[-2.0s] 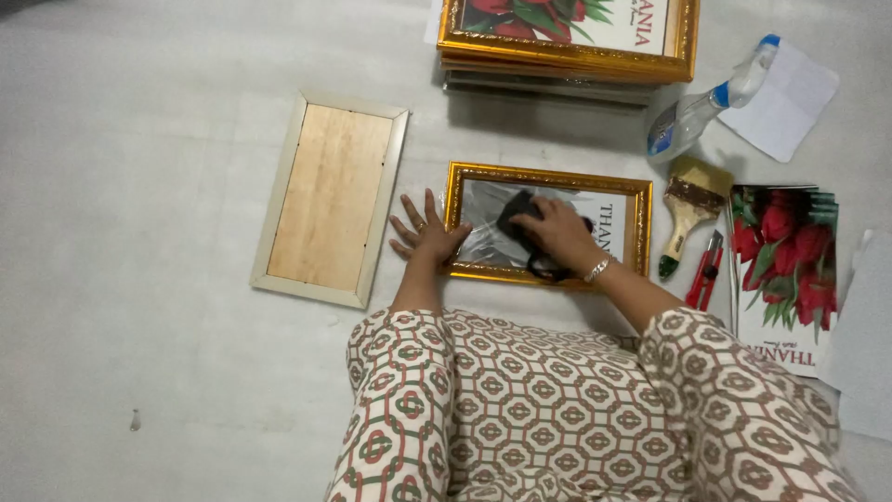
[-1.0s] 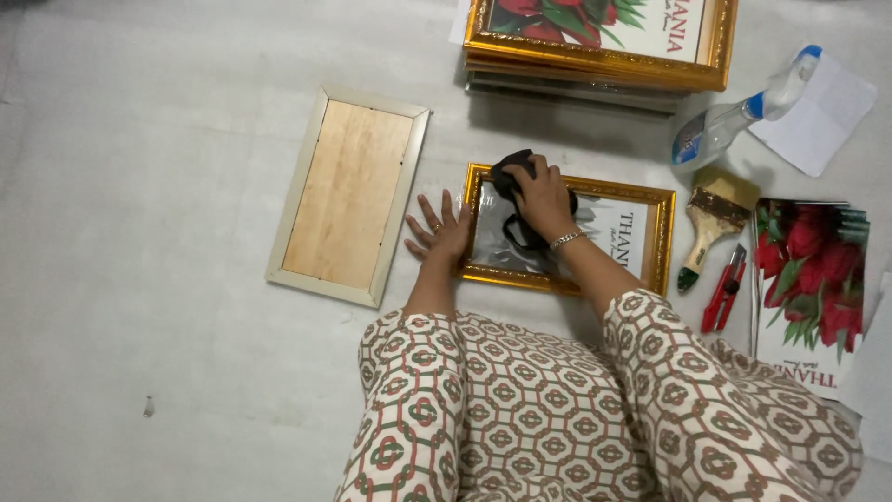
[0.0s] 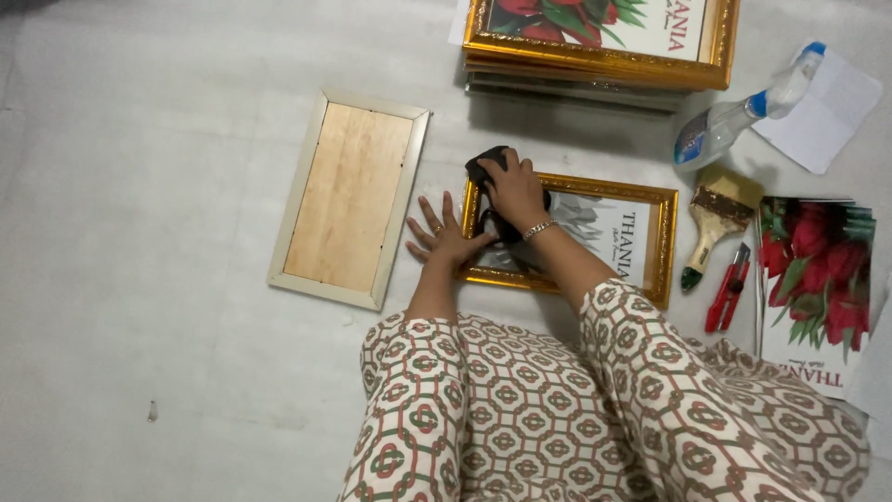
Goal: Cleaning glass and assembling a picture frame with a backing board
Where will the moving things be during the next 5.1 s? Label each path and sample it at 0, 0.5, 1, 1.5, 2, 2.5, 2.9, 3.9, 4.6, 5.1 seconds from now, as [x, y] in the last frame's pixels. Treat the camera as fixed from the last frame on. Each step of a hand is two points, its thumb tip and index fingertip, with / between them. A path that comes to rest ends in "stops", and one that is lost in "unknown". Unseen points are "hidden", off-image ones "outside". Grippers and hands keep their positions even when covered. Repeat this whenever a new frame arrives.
black cloth with straps: [493, 176] [657, 209] [506, 224] [622, 231] [546, 258] [576, 271] [487, 262] [641, 224] [606, 200] [549, 241]
right hand: [488, 183]/[480, 163] [646, 211]/[657, 191] [503, 245]/[492, 217] [606, 244]/[616, 217] [554, 275]/[539, 254] [575, 285]/[565, 266] [504, 282]/[485, 258] [640, 236]/[632, 213] [591, 208]/[596, 183] [551, 250]/[532, 236]

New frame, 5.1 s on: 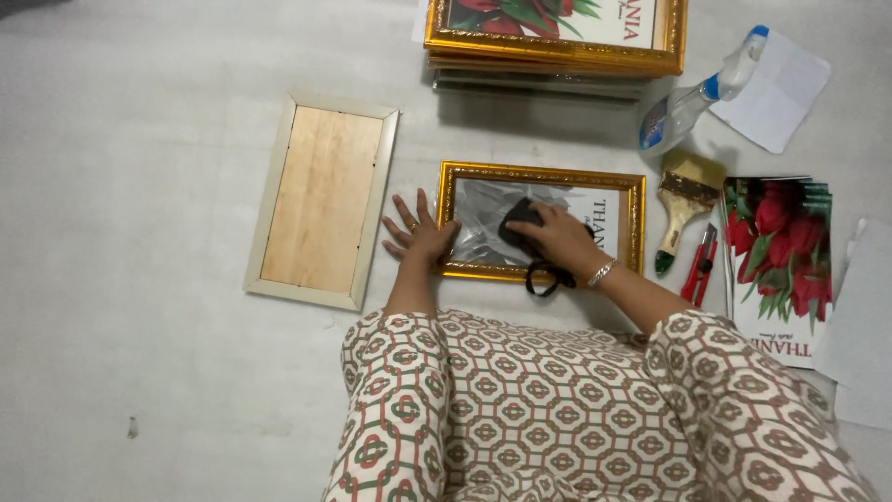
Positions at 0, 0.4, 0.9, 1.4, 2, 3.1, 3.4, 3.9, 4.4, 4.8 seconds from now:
black cloth with straps: [527, 227] [505, 214] [509, 176] [471, 250] [469, 212] [475, 258] [545, 266] [504, 257] [554, 244] [505, 224]
left hand: [455, 222]/[418, 191] [454, 221]/[417, 191] [451, 219]/[415, 188] [436, 198]/[414, 191] [435, 198]/[416, 192] [489, 275]/[493, 234] [560, 288]/[573, 255] [513, 262]/[526, 251] [566, 247]/[581, 231] [507, 226]/[524, 215]
right hand: [530, 236]/[510, 223] [505, 230]/[494, 205] [513, 184]/[496, 166] [478, 270]/[458, 255] [463, 229]/[458, 205] [626, 221]/[626, 205] [628, 209]/[629, 193] [625, 209]/[627, 194] [624, 202]/[625, 187] [626, 201]/[625, 186]

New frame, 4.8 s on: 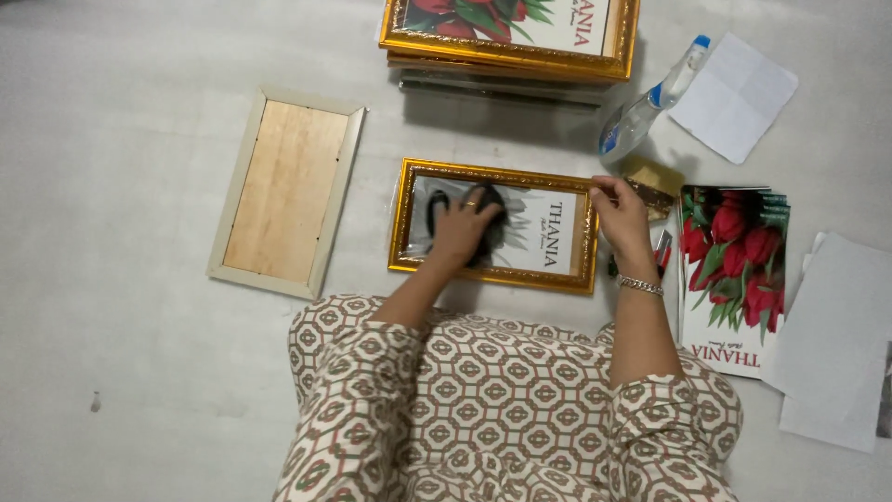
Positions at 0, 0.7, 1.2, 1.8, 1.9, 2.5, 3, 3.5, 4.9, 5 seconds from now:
black cloth with straps: [481, 216] [562, 227] [432, 189] [563, 218] [535, 216] [519, 226] [464, 227] [521, 251] [561, 207] [559, 197]
left hand: [482, 218]/[499, 209] [570, 236]/[585, 223] [436, 191]/[444, 163] [567, 224]/[582, 211] [540, 219]/[559, 204] [527, 232]/[540, 213] [463, 238]/[482, 224] [526, 259]/[543, 248] [567, 219]/[589, 207] [567, 201]/[590, 184]

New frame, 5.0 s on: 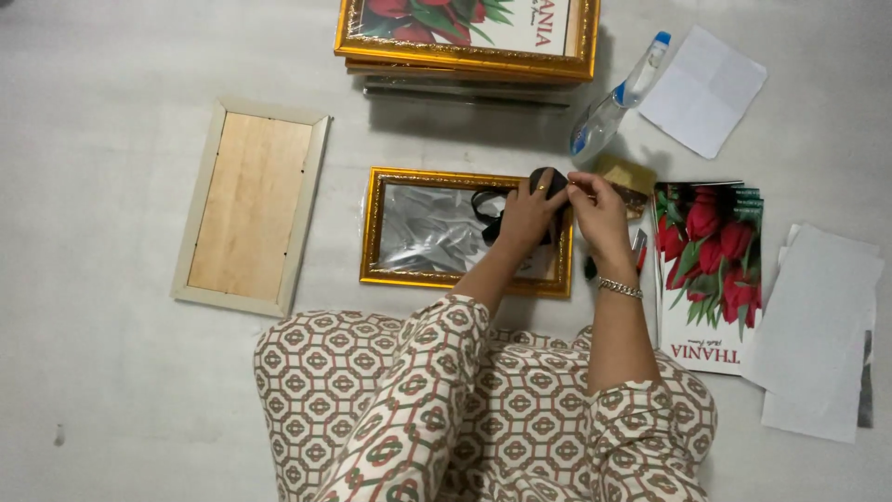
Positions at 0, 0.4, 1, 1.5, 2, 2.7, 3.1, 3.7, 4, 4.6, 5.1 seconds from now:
black cloth with straps: [541, 197] [504, 266] [506, 229] [483, 199] [448, 265] [434, 259] [439, 200] [427, 252] [441, 193] [420, 203] [395, 262]
left hand: [549, 200]/[570, 183] [506, 278]/[525, 266] [502, 241]/[525, 222] [480, 207]/[503, 186] [448, 276]/[466, 261] [432, 265]/[449, 244] [439, 206]/[456, 183] [429, 257]/[447, 239] [442, 196]/[458, 174] [418, 201]/[438, 185] [394, 273]/[408, 251]
right hand: [570, 191]/[569, 175] [565, 190]/[564, 174] [562, 192]/[561, 177] [559, 198]/[557, 183] [555, 200]/[554, 185] [551, 208]/[548, 195] [549, 212]/[550, 200] [542, 214]/[544, 203] stops

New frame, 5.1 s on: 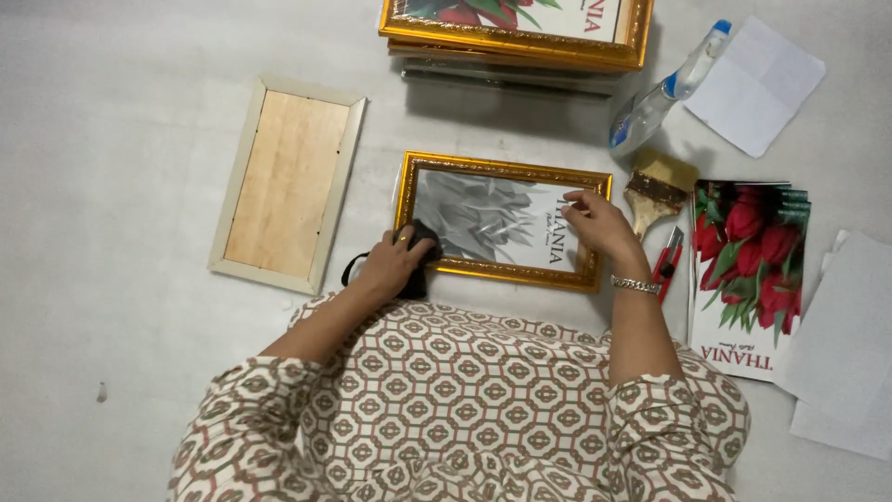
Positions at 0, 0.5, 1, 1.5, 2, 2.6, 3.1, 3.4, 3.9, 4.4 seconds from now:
gold picture frame with gray tulip print: [502, 220] [502, 220] [502, 220] [502, 220] [502, 220] [502, 220] [511, 222] [515, 223] [520, 223] [555, 167]
black cloth with straps: [414, 252] [425, 163] [580, 193] [597, 259] [467, 267] [368, 213] stops
left hand: [413, 264]/[428, 242] [429, 162]/[436, 141] [593, 195]/[601, 174] [599, 266]/[609, 262] [469, 273]/[487, 276] [363, 212]/[372, 184] [416, 206]/[412, 177] [430, 210]/[406, 186] [423, 198]/[416, 188] [428, 170]/[414, 143]
right hand: [564, 214]/[566, 201] [563, 214]/[564, 200] [611, 182]/[610, 169] [619, 179]/[617, 167] [612, 182]/[611, 170] [607, 187]/[607, 176] [619, 205]/[627, 198] [601, 215]/[628, 207] [624, 213]/[628, 211] [694, 186]/[694, 181]

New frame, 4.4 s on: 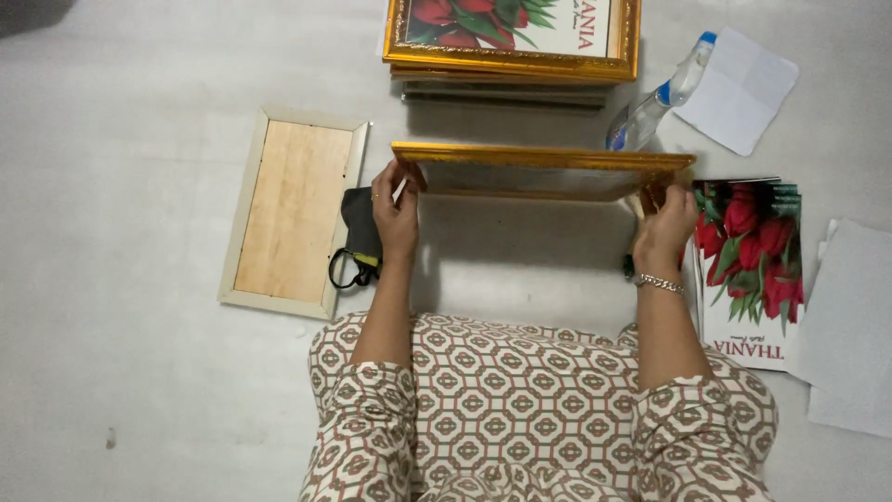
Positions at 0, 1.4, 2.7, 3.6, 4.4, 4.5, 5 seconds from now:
gold picture frame with gray tulip print: [538, 172] [516, 229] stops
black cloth with straps: [360, 224] [360, 224] [364, 213] [384, 168] stops
wide wooden paintbrush: [643, 206] [643, 206] [665, 219] [638, 217] [610, 249] [607, 240] [621, 259]
left hand: [414, 182]/[399, 157] [415, 217]/[412, 218] [399, 224]/[389, 193] [395, 193]/[397, 163] [411, 216]/[377, 205] [416, 216]/[378, 204] [419, 214]/[379, 202]
right hand: [671, 182]/[671, 177] [608, 239]/[614, 243] [657, 219]/[674, 210] [624, 216]/[623, 193] [595, 247]/[604, 242] [595, 234]/[602, 228] [621, 264]/[618, 246]

